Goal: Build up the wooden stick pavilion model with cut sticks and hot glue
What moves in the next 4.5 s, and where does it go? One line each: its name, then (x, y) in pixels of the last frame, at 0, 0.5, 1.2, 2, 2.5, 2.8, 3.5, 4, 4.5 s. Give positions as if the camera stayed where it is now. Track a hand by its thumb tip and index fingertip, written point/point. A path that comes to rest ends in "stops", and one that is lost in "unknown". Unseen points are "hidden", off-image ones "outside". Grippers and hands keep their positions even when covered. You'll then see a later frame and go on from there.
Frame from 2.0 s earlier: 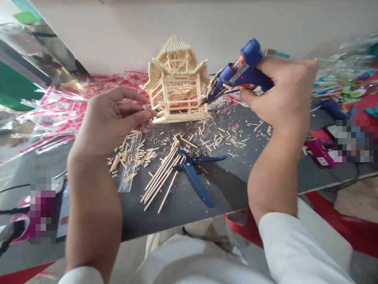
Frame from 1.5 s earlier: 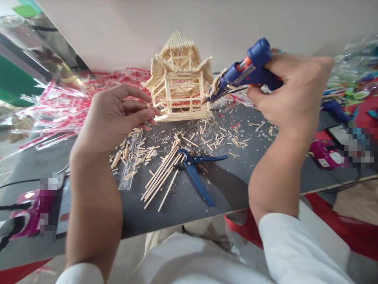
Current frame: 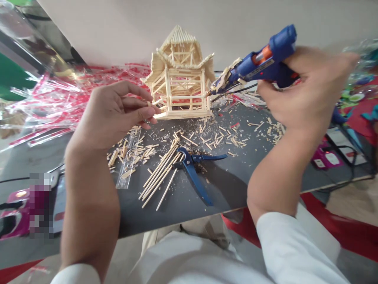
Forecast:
blue hot glue gun: (264, 63) (265, 63) hidden hidden (241, 135) stops
short wooden stick piece: (154, 103) (155, 103) (169, 112) (185, 122) (207, 97) (202, 100) stops
left hand: (157, 109)/(153, 104) (157, 109)/(151, 103) (173, 120)/(174, 108) (188, 130)/(180, 117) (163, 108)/(154, 108) (161, 108)/(154, 108) (161, 111)/(157, 106) (164, 109)/(157, 109) (162, 112)/(156, 108)

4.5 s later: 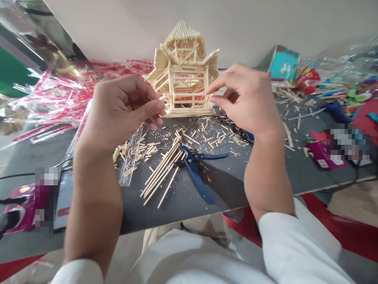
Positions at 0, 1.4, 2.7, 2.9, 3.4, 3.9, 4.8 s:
wooden stick pavilion model: (184, 73) (184, 73) (184, 73) (184, 73) (184, 73) (183, 72) (183, 83)
left hand: (166, 109)/(160, 104) (164, 106)/(156, 106) (157, 103)/(150, 104) (157, 104)/(151, 105) (157, 104)/(151, 106) (174, 110)/(168, 117) (179, 137)/(171, 142)
right hand: (211, 97)/(208, 96) (210, 96)/(212, 95) (216, 95)/(219, 87) (207, 96)/(211, 90) (196, 89)/(200, 90) (218, 84)/(223, 88) (211, 123)/(207, 124)

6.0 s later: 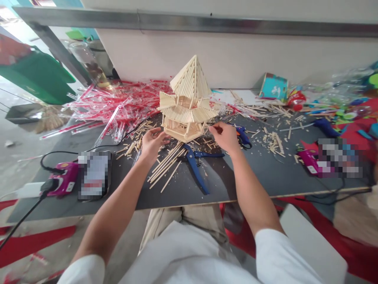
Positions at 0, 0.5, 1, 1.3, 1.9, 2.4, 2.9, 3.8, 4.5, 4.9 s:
wooden stick pavilion model: (188, 103) (184, 104) (181, 104) stops
left hand: (166, 134)/(160, 130) (168, 136)/(161, 126) (164, 134)/(157, 122) (164, 133)/(158, 123) (175, 141)/(175, 136) (175, 140)/(174, 137) (169, 143)/(172, 133) (172, 139)/(171, 134) (163, 135)/(160, 127) (173, 140)/(175, 139)
right hand: (207, 128)/(210, 131) (206, 127)/(205, 125) (198, 128)/(198, 129) (201, 127)/(200, 128) (206, 126)/(203, 128) (200, 128)/(201, 129) (201, 128)/(201, 127) (194, 131)/(198, 137) (200, 135)/(201, 133) (201, 141)/(199, 140)

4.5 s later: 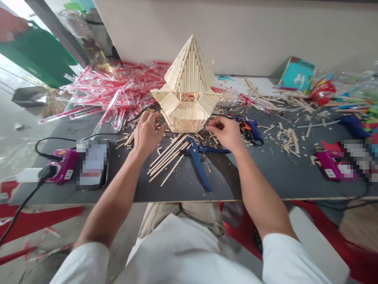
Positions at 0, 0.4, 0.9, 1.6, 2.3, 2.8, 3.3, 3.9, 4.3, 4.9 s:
blue cutting pliers: (197, 154) (197, 154) (198, 155) (225, 165) (256, 164) (259, 166) (230, 165) (195, 158) stops
bunch of long wooden sticks: (168, 158) (168, 158) (165, 164) (162, 163) (176, 144) hidden hidden (158, 154) stops
left hand: (166, 126)/(163, 117) (176, 132)/(179, 131) (182, 144)/(178, 144) (178, 151)/(177, 150) (169, 145)/(168, 146) (176, 142)/(179, 138) (186, 151)/(187, 154) (184, 154)/(180, 164) stops
right hand: (206, 127)/(208, 126) (207, 134)/(205, 134) (200, 172)/(206, 148) (228, 182)/(235, 164) (249, 172)/(265, 162) (254, 174)/(277, 165) (236, 172)/(233, 181) (199, 168)/(199, 177) (195, 175)/(197, 166) (198, 173)/(196, 167)

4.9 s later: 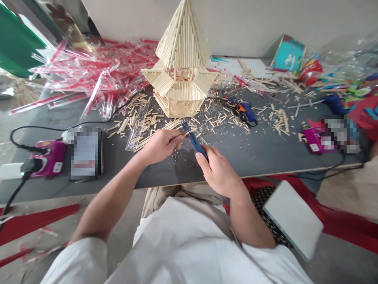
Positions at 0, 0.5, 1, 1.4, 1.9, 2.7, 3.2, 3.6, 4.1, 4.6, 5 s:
blue cutting pliers: (194, 142) (194, 141) (186, 147) (186, 154) (197, 149) (242, 137) (244, 136) (244, 135) (250, 138) stops
long wooden stick: (174, 139) (173, 140) (164, 158) (158, 170) (156, 170) (170, 151) stops
long wooden stick: hidden hidden hidden hidden hidden hidden hidden hidden hidden (172, 129) (189, 119)
left hand: (182, 137)/(179, 148) (183, 136)/(179, 147) (177, 151)/(178, 155) (172, 163)/(177, 160) (173, 160)/(175, 158) (180, 121)/(180, 122) (181, 120)/(182, 122) (180, 121)/(184, 118) (169, 121)/(174, 122) (168, 126)/(170, 127) (174, 133)/(174, 133)
right hand: (199, 153)/(196, 149) (199, 149)/(203, 162) (193, 151)/(205, 167) (194, 159)/(204, 172) (203, 158)/(211, 167) (241, 146)/(257, 141) (242, 145)/(260, 136) (233, 143)/(242, 133) (177, 134)/(175, 134) (183, 129)/(183, 132) (206, 108)/(209, 107)

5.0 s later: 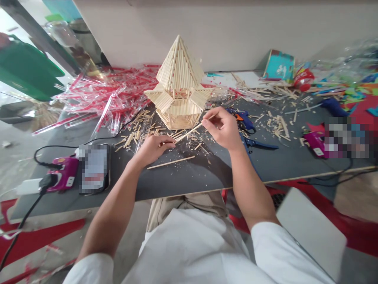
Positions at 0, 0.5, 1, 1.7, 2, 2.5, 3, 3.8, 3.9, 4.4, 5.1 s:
long wooden stick: (186, 134) (198, 124) (185, 167) (185, 167) (185, 167) (185, 167) (188, 170) (178, 118) (182, 118) (189, 133) (149, 131)
cut wooden stick segment: hidden hidden (182, 129) (199, 106) (198, 106) (199, 106) (199, 108) hidden hidden hidden hidden
left hand: (175, 145)/(176, 145) (179, 142)/(178, 141) (171, 137)/(172, 127) (176, 139)/(176, 135) (177, 141)/(178, 140) (177, 142)/(179, 141) (174, 150)/(176, 151) (181, 145)/(180, 146) (182, 146)/(180, 147) (177, 143)/(182, 141) (163, 133)/(167, 136)
right hand: (203, 122)/(206, 121) (191, 131)/(191, 131) (195, 134)/(191, 128) (209, 114)/(209, 113) (209, 113)/(208, 113) (210, 113)/(208, 113) (208, 114)/(208, 115) (187, 144)/(186, 145) (187, 144)/(186, 143) (189, 139)/(184, 137) (187, 144)/(185, 140)

